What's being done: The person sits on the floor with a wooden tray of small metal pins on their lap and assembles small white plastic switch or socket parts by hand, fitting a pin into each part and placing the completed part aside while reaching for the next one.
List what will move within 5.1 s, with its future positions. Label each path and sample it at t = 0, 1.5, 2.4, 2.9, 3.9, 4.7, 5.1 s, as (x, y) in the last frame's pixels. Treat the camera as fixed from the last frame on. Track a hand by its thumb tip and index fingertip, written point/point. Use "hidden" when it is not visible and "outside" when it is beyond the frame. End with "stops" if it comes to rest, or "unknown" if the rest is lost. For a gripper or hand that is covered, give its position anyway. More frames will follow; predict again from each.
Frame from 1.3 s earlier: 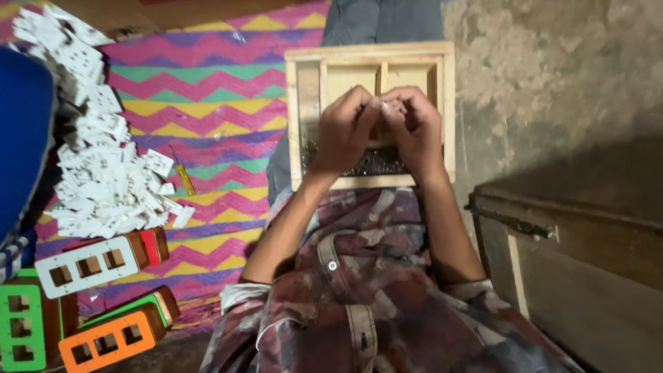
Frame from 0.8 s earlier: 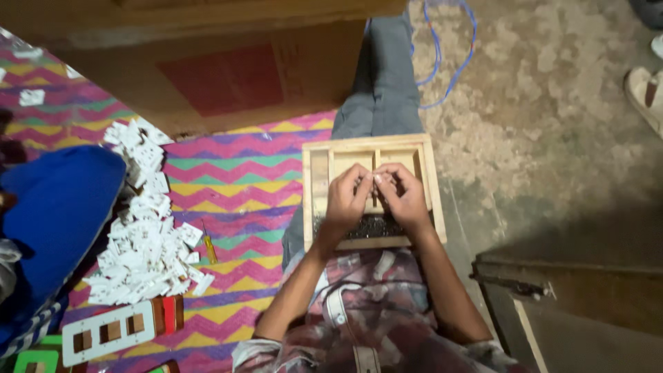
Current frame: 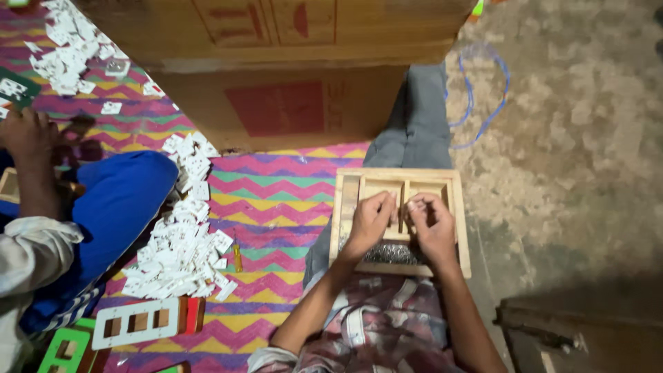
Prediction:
small metal pin: hidden hidden (402, 230) (404, 182) (407, 183) (405, 184) (397, 188)
left hand: (392, 197)/(391, 212) (389, 184)/(384, 187) (388, 180)/(387, 184) (396, 182)/(397, 179) (326, 168)/(303, 163) (404, 188)/(401, 183) (393, 184)/(393, 184)
right hand: (415, 204)/(415, 200) (395, 242)/(399, 239) (408, 230)/(406, 226) (412, 185)/(413, 181) (410, 186)/(414, 182) (409, 187)/(411, 188) (404, 190)/(405, 188)

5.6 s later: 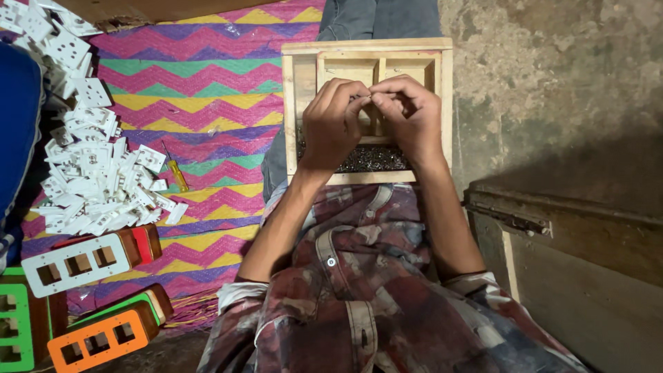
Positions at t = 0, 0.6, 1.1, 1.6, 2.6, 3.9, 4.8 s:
right hand: (376, 98)/(375, 90) (381, 98)/(386, 87) (382, 95)/(385, 85) (382, 92)/(381, 82) (379, 95)/(381, 89) (382, 93)/(384, 79) (370, 100)/(371, 94)

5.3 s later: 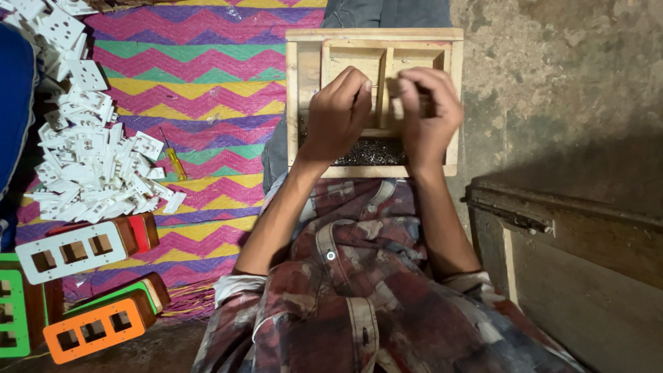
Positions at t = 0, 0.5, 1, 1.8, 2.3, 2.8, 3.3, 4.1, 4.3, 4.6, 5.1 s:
small metal pin: hidden hidden hidden hidden (382, 68) (375, 74) (372, 76) (377, 86) stops
left hand: (369, 84)/(362, 91) (368, 76)/(353, 93) (360, 75)/(350, 92) (360, 75)/(351, 95) (377, 81)/(375, 64) (370, 82)/(368, 76) (360, 82)/(365, 81) (368, 87)/(369, 86) stops
right hand: (406, 80)/(405, 76) (405, 139)/(401, 130) (356, 177)/(370, 164) (389, 154)/(385, 142) (392, 64)/(390, 66) (382, 70)/(383, 73) (380, 80)/(380, 70) (386, 86)/(386, 75) (381, 90)/(379, 83) (382, 87)/(380, 83) (387, 84)/(387, 74)

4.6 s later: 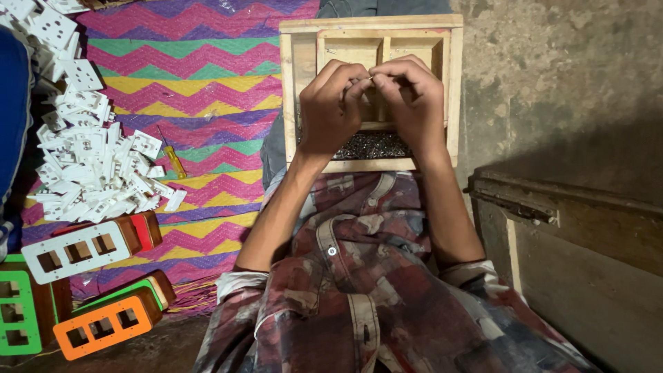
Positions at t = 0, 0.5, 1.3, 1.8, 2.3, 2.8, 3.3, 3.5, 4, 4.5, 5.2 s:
left hand: (363, 77)/(363, 77) (365, 77)/(363, 77) (364, 78)/(363, 79) (363, 72)/(355, 86) (366, 69)/(347, 91) (354, 64)/(341, 89) (347, 63)/(339, 86) (345, 62)/(337, 83) (347, 64)/(340, 87) stops
right hand: (380, 77)/(377, 73) (385, 74)/(384, 63) (378, 79)/(375, 73) (372, 81)/(375, 74) (424, 61)/(429, 51) (374, 155)/(373, 139) (357, 167)/(366, 155) (371, 157)/(373, 149) (362, 169)/(364, 150) (370, 164)/(372, 155) (394, 144)/(389, 130)

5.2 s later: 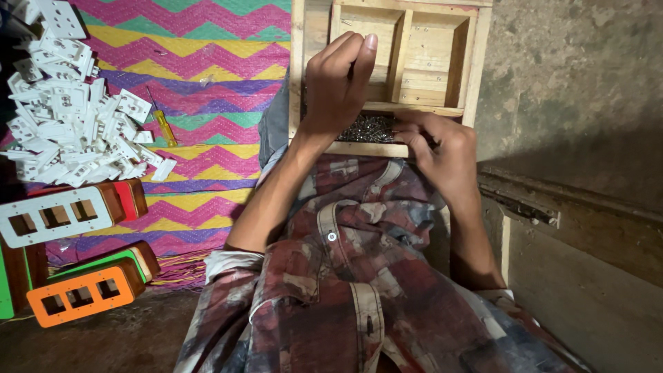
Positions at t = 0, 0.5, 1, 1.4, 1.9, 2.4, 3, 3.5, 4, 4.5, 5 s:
small metal pin: hidden (417, 59) (406, 40) (397, 26) (392, 26) (392, 20) (393, 17) (403, 17) (402, 18) (403, 12) (401, 17)
left hand: (370, 38)/(356, 65) (404, 64)/(404, 46) (389, 53)/(397, 36) (389, 42)/(392, 19) (391, 38)/(391, 24) (384, 31)/(389, 18) (388, 35)/(386, 18) (206, 104)/(151, 89) (227, 13)/outside (401, 22)/(402, 2) (390, 34)/(389, 19)
right hand: (405, 131)/(401, 115) (427, 65)/(424, 60) (405, 44)/(408, 32) (403, 29)/(403, 22) (398, 28)/(402, 21) (399, 22)/(396, 18) (400, 20)/(397, 25) (411, 16)/(409, 19) (411, 15)/(409, 19) (410, 8)/(408, 15) (414, 10)/(414, 21)

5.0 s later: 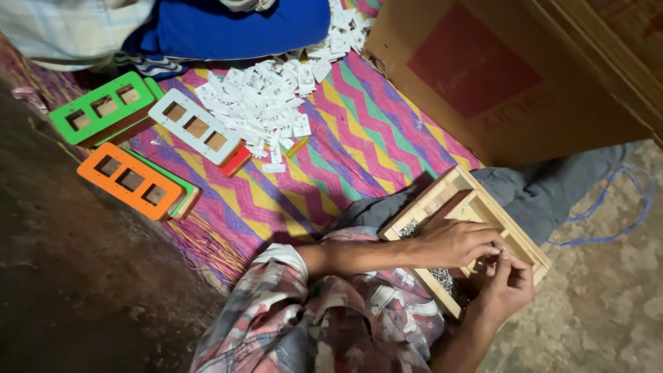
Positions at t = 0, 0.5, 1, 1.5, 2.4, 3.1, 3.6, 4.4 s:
small metal pin: (501, 251) (500, 250) (499, 249) (497, 246) (493, 250) (488, 248) (485, 252) (484, 257)
left hand: (495, 254)/(499, 247) (494, 251)/(495, 245) (491, 246)/(491, 241) (493, 246)/(491, 238) (491, 248)/(489, 240) (488, 248)/(486, 241) (490, 249)/(474, 252) (487, 255)/(474, 255)
right hand: (507, 253)/(502, 258) (503, 254)/(502, 255) (504, 253)/(503, 246) (499, 254)/(501, 248) (493, 256)/(497, 248) (486, 255)/(490, 249) (484, 258)/(485, 255) (483, 259)/(485, 257)

